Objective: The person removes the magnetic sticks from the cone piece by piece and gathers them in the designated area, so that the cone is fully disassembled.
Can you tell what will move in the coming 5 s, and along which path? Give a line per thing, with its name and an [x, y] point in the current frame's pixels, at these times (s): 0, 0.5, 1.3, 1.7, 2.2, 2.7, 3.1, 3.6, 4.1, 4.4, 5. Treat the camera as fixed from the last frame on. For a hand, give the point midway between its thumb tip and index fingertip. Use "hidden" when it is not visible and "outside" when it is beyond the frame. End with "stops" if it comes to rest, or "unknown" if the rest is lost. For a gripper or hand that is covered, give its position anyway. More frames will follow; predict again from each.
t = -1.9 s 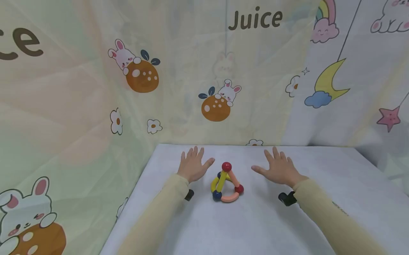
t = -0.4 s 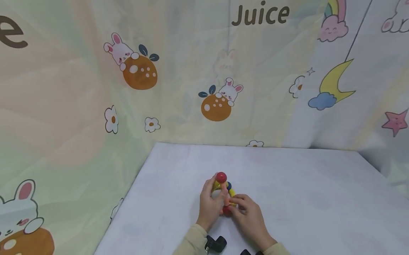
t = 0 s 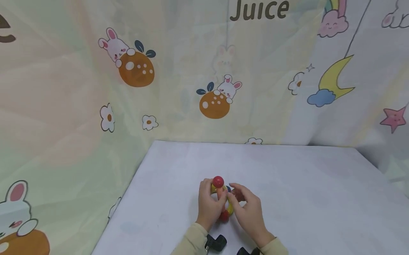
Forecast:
red magnetic ball: [219, 182] [220, 186] [250, 179] [251, 169] [246, 169] stops
red magnetic ball: [224, 216] [221, 223] [218, 219] [217, 218] [216, 218] [216, 217] [218, 216] [215, 215] [215, 215] [212, 214] [204, 212]
straight yellow magnetic stick: hidden hidden [221, 186] [220, 186] [220, 186] [219, 185] [225, 189] [242, 187] [249, 194] [247, 195] [246, 199]
straight pink magnetic stick: [220, 193] [219, 193] [216, 193] [215, 192] [215, 192] [214, 192] [217, 193] [211, 189] [213, 190] [210, 188] [205, 190]
curved yellow magnetic stick: [231, 208] [229, 216] [228, 208] [228, 208] [227, 208] [227, 208] [229, 210] [227, 210] [228, 210] [226, 209] hidden
left hand: [226, 187] [228, 191] [223, 188] [222, 187] [222, 186] [221, 184] [224, 187] [219, 185] [223, 187] [217, 185] [236, 196]
right hand: [229, 191] [218, 188] [250, 179] [253, 170] [249, 169] [254, 168] [232, 186] [242, 182] [255, 192] [254, 195] [250, 199]

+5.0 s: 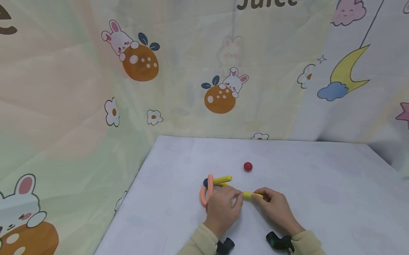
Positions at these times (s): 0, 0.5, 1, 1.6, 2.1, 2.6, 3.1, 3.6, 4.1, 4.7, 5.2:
red magnetic ball: [208, 208] [202, 206] [202, 203] [199, 201] [199, 201] [199, 201] [201, 200] [205, 195] [205, 186] [211, 172] [208, 175]
blue magnetic ball: [232, 193] [230, 194] [229, 194] [227, 192] [227, 192] [227, 192] [228, 195] [230, 201] [227, 200] [211, 197] [199, 194]
blue magnetic ball: [206, 183] [204, 181] [205, 179] [202, 178] [202, 178] [203, 178] [208, 177] [218, 179] [228, 182] [229, 185] [225, 191]
straight yellow magnetic stick: [252, 196] [246, 195] [246, 195] [273, 174] [282, 168] [279, 167] stops
straight yellow magnetic stick: [222, 180] [219, 180] [220, 180] [217, 178] [217, 179] [217, 178] [221, 179] [232, 182] [244, 180] [247, 188] [242, 193]
straight pink magnetic stick: [210, 186] [206, 186] [206, 184] [204, 183] [204, 183] [204, 183] [208, 182] [217, 182] [220, 179] stops
curved yellow magnetic stick: hidden hidden hidden hidden hidden hidden hidden [207, 201] [205, 194] [203, 179] [199, 182]
curved yellow magnetic stick: [224, 185] hidden hidden hidden hidden hidden hidden hidden [233, 191] [224, 194] hidden
curved pink magnetic stick: [203, 196] [199, 194] [199, 191] [197, 189] [197, 189] [197, 189] [201, 187] [209, 185] [215, 179] [220, 177] hidden
left hand: [241, 193] [234, 194] [233, 194] [231, 192] [231, 193] [231, 192] [235, 195] [240, 202] [235, 198] [222, 192] [229, 191]
right hand: [256, 196] [255, 198] [254, 198] [282, 176] [291, 169] [288, 168] [277, 167] [235, 184] [252, 181] [257, 191] [251, 196]

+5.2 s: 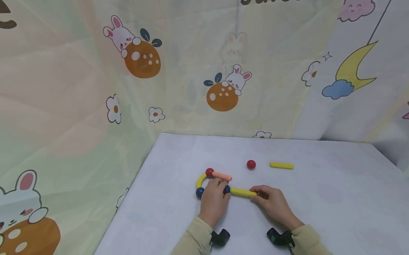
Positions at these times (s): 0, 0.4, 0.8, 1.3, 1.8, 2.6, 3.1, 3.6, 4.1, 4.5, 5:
red magnetic ball: [210, 173] [210, 173] [207, 172] [210, 172] [210, 172] [214, 173] [227, 178] [230, 179] [230, 184] [225, 189] [222, 187]
blue magnetic ball: [200, 193] [200, 193] [199, 192] [199, 191] [199, 191] [200, 190] [207, 189] [208, 183] [214, 169] [207, 172] [203, 172]
blue magnetic ball: [227, 189] [227, 190] [224, 189] [225, 190] [225, 190] [226, 192] [231, 199] [228, 199] [212, 196] [199, 193] [195, 193]
straight yellow magnetic stick: [243, 192] [243, 192] [266, 179] [283, 174] stops
straight pink magnetic stick: [222, 176] [222, 177] [220, 176] [222, 177] [221, 177] [224, 179] [235, 187] [245, 182] [248, 188] [241, 192] [248, 189]
curved yellow magnetic stick: [201, 180] [201, 180] [199, 179] [201, 179] [200, 179] [204, 178] [215, 180] [218, 177] [225, 174] [217, 175] [213, 175]
curved yellow magnetic stick: hidden hidden hidden hidden hidden hidden [209, 195] [207, 191] [206, 173] [198, 180] [194, 180]
curved pink magnetic stick: hidden hidden hidden hidden hidden hidden hidden [235, 190] [222, 192] hidden hidden
left hand: [231, 189] [230, 190] [229, 190] [229, 191] [229, 191] [234, 193] [240, 198] [235, 196] [218, 189] [231, 189] [227, 188]
right hand: [252, 195] [255, 193] [277, 181] [294, 176] [294, 175] [297, 176] [239, 191] [253, 185] [258, 191] [251, 196] [257, 192]

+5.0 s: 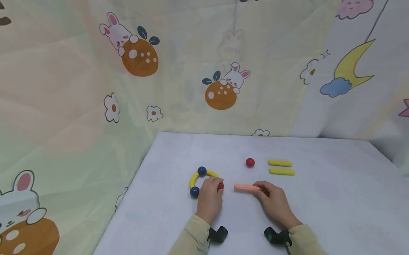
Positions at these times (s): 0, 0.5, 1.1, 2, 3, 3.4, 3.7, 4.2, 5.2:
red magnetic ball: [221, 186] [221, 187] [221, 186] [225, 192] [239, 204] [253, 196] [259, 193] [248, 198] [244, 188]
blue magnetic ball: [202, 171] [202, 172] [202, 172] [210, 174] [231, 180] [230, 183] [234, 184] [222, 191] [211, 194]
blue magnetic ball: [195, 192] [195, 192] [195, 192] [200, 193] [215, 190] [212, 184] [211, 180] [197, 185] [183, 198]
straight pink magnetic stick: [247, 188] [276, 181] [284, 182] stops
curved yellow magnetic stick: [212, 174] [212, 174] [212, 174] [220, 177] [239, 187] [243, 185] [247, 184] [235, 189] [223, 194]
curved yellow magnetic stick: [193, 179] [194, 179] [193, 180] [200, 181] [222, 181] [218, 180] [223, 178] [208, 182] [189, 193]
curved pink magnetic stick: hidden hidden hidden hidden [229, 207] [217, 205] [204, 200] [184, 190] [169, 207]
left hand: [227, 187] [225, 186] [225, 186] [231, 190] [235, 210] [223, 205] [205, 189] [223, 192] [220, 194]
right hand: [256, 190] [286, 183] [296, 183] [286, 184] [236, 207] [249, 199] [256, 193] [244, 199] [245, 189]

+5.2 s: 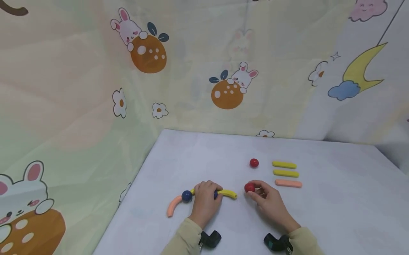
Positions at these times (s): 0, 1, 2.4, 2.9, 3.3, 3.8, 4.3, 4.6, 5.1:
red magnetic ball: [249, 188] [239, 165] [241, 170] stops
blue magnetic ball: [215, 193] [214, 194] [224, 194] [220, 191] [220, 191] [223, 192] [237, 204] [243, 201] [248, 198]
blue magnetic ball: [187, 196] [187, 196] [196, 193] [191, 192] [191, 192] [194, 192] [208, 195] [218, 197] [214, 195]
curved yellow magnetic stick: [228, 193] [227, 194] [238, 193] [258, 190] [269, 190] stops
curved yellow magnetic stick: [193, 191] [192, 191] hidden hidden hidden hidden [231, 197] [229, 194] [224, 193]
curved pink magnetic stick: [173, 205] [173, 205] [185, 202] [181, 202] [181, 203] [183, 201] [196, 204] hidden hidden
left hand: [225, 193] [224, 193] [229, 195] [223, 192] [223, 191] [225, 190] [234, 192] [226, 196] [220, 195]
right hand: [250, 190] [241, 166] [244, 196] [266, 192] [278, 193] [271, 191] [236, 205] [241, 202] [247, 199]

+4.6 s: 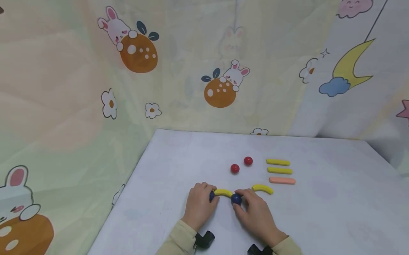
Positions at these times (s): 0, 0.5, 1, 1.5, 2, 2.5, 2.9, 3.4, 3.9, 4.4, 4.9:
blue magnetic ball: [236, 199] [242, 196] [248, 174] [242, 174] stops
blue magnetic ball: [212, 196] [208, 194] [208, 195] [208, 195] [208, 195] [215, 199] [221, 197] [214, 192] [215, 192] [214, 192] [243, 205]
curved yellow magnetic stick: [223, 193] [218, 192] [218, 192] [218, 193] [218, 193] [226, 196] [236, 196] [256, 197] [264, 197] stops
curved pink magnetic stick: hidden hidden hidden hidden hidden hidden hidden hidden hidden [202, 195] [228, 205]
left hand: [219, 195] [213, 194] [213, 194] [213, 194] [214, 194] [223, 197] [226, 199] [219, 193] [219, 193] [204, 198] [230, 208]
right hand: [235, 201] [240, 197] [250, 175] [244, 175] [245, 174] [233, 201] [243, 200] [263, 200] [271, 200] [275, 194] [245, 205]

